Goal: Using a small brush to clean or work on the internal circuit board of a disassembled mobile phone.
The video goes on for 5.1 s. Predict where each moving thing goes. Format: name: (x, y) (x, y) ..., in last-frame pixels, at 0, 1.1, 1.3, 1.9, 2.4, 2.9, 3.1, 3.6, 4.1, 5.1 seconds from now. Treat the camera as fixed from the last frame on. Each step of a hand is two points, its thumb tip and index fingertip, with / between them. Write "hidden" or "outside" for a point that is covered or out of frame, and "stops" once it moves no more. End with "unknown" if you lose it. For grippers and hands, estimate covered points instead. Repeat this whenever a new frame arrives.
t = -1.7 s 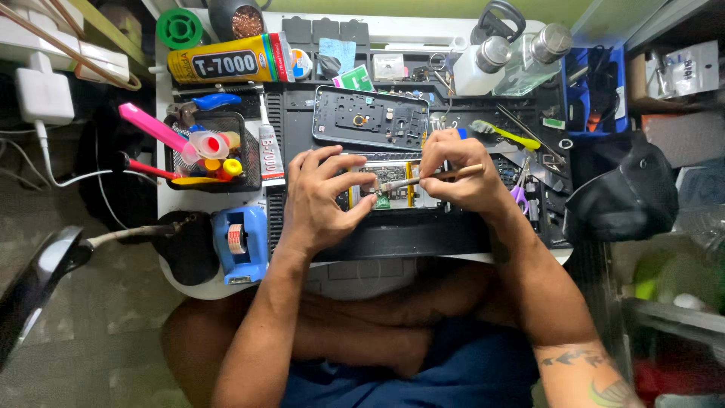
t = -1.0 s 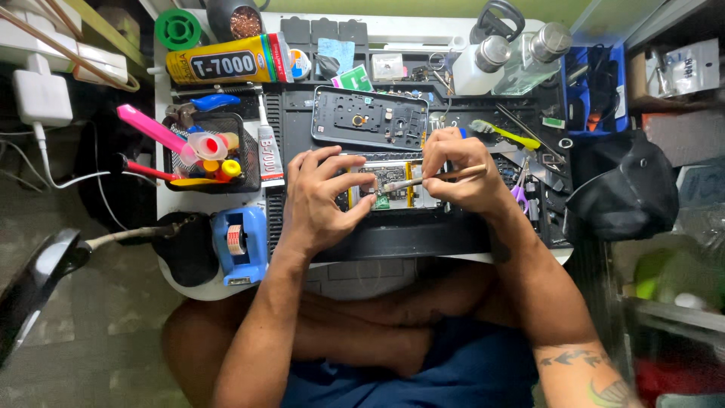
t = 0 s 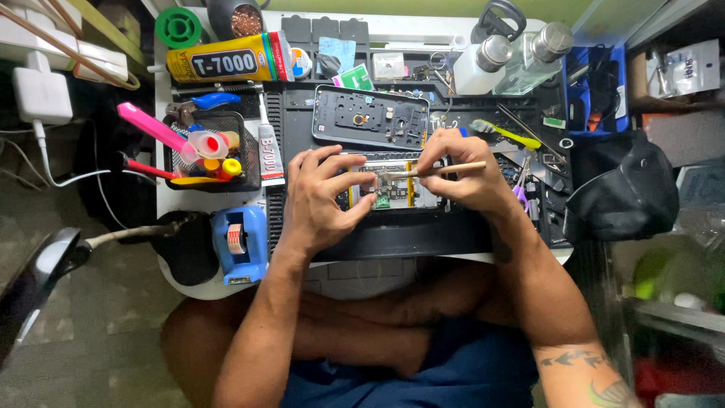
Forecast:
right hand: (420, 179)/(420, 172) (418, 177)/(420, 173) (415, 178)/(417, 173) (424, 174)/(424, 168) (418, 177)/(419, 174) (418, 184)/(417, 186) stops

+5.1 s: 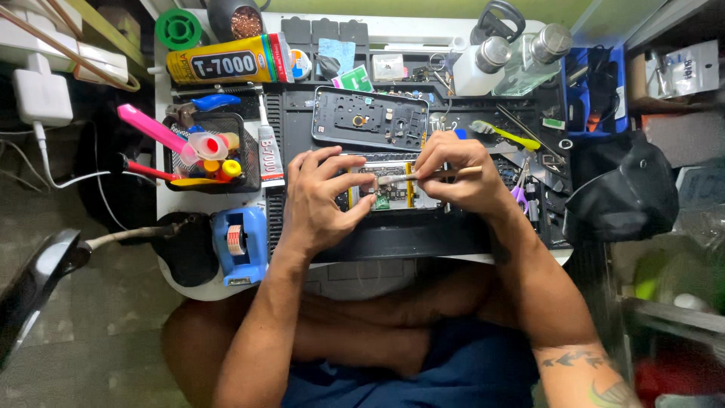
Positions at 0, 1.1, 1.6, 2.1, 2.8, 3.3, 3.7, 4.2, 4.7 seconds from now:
right hand: (416, 183)/(417, 185) (415, 184)/(417, 188) (415, 187)/(417, 189) (412, 187)/(414, 187) (406, 180)/(405, 179) stops

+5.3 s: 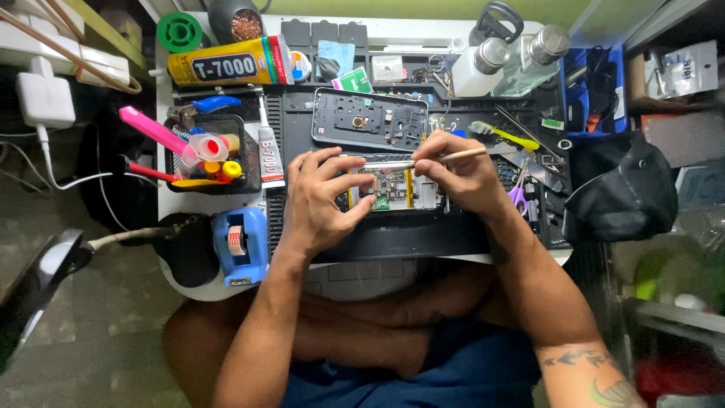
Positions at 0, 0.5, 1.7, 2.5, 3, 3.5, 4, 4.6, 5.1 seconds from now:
small wooden-handled brush: (431, 160) (424, 172) stops
right hand: (418, 163)/(415, 166) (409, 178)/(409, 173) (408, 179)/(407, 177) (407, 182)/(407, 181) (408, 182)/(406, 179) (409, 176)/(408, 173) stops

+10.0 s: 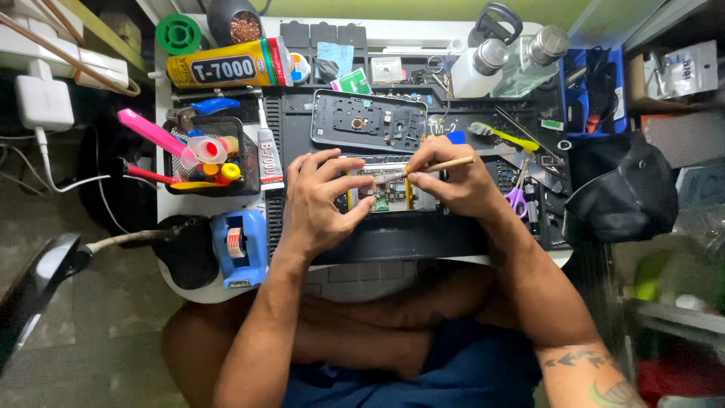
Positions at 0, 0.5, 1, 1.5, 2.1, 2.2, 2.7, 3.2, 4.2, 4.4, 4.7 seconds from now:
small wooden-handled brush: (423, 170) (423, 172) (436, 155) (424, 160) (418, 162) (417, 165) (416, 169) (418, 162) (419, 160) (431, 153) (431, 155)
right hand: (409, 177)/(407, 173) (408, 176)/(406, 174) (417, 164)/(416, 160) (410, 171)/(405, 162) (404, 174)/(398, 167) (402, 174)/(398, 167) (401, 178)/(396, 173) (401, 175)/(396, 170) (405, 171)/(400, 164) (408, 173)/(405, 168) (418, 161)/(414, 153)

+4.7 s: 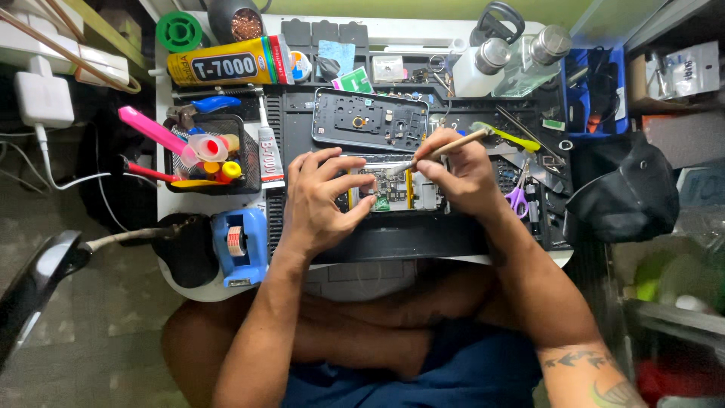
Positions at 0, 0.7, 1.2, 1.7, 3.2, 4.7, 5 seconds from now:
small wooden-handled brush: (433, 154) (426, 171) (429, 168) (430, 172) (429, 173) (433, 163) (432, 169)
right hand: (420, 160)/(416, 152) (412, 178)/(411, 173) (414, 176)/(412, 173) (414, 181)/(414, 178) (412, 182)/(411, 181) (419, 170)/(415, 168) (414, 174)/(415, 171)

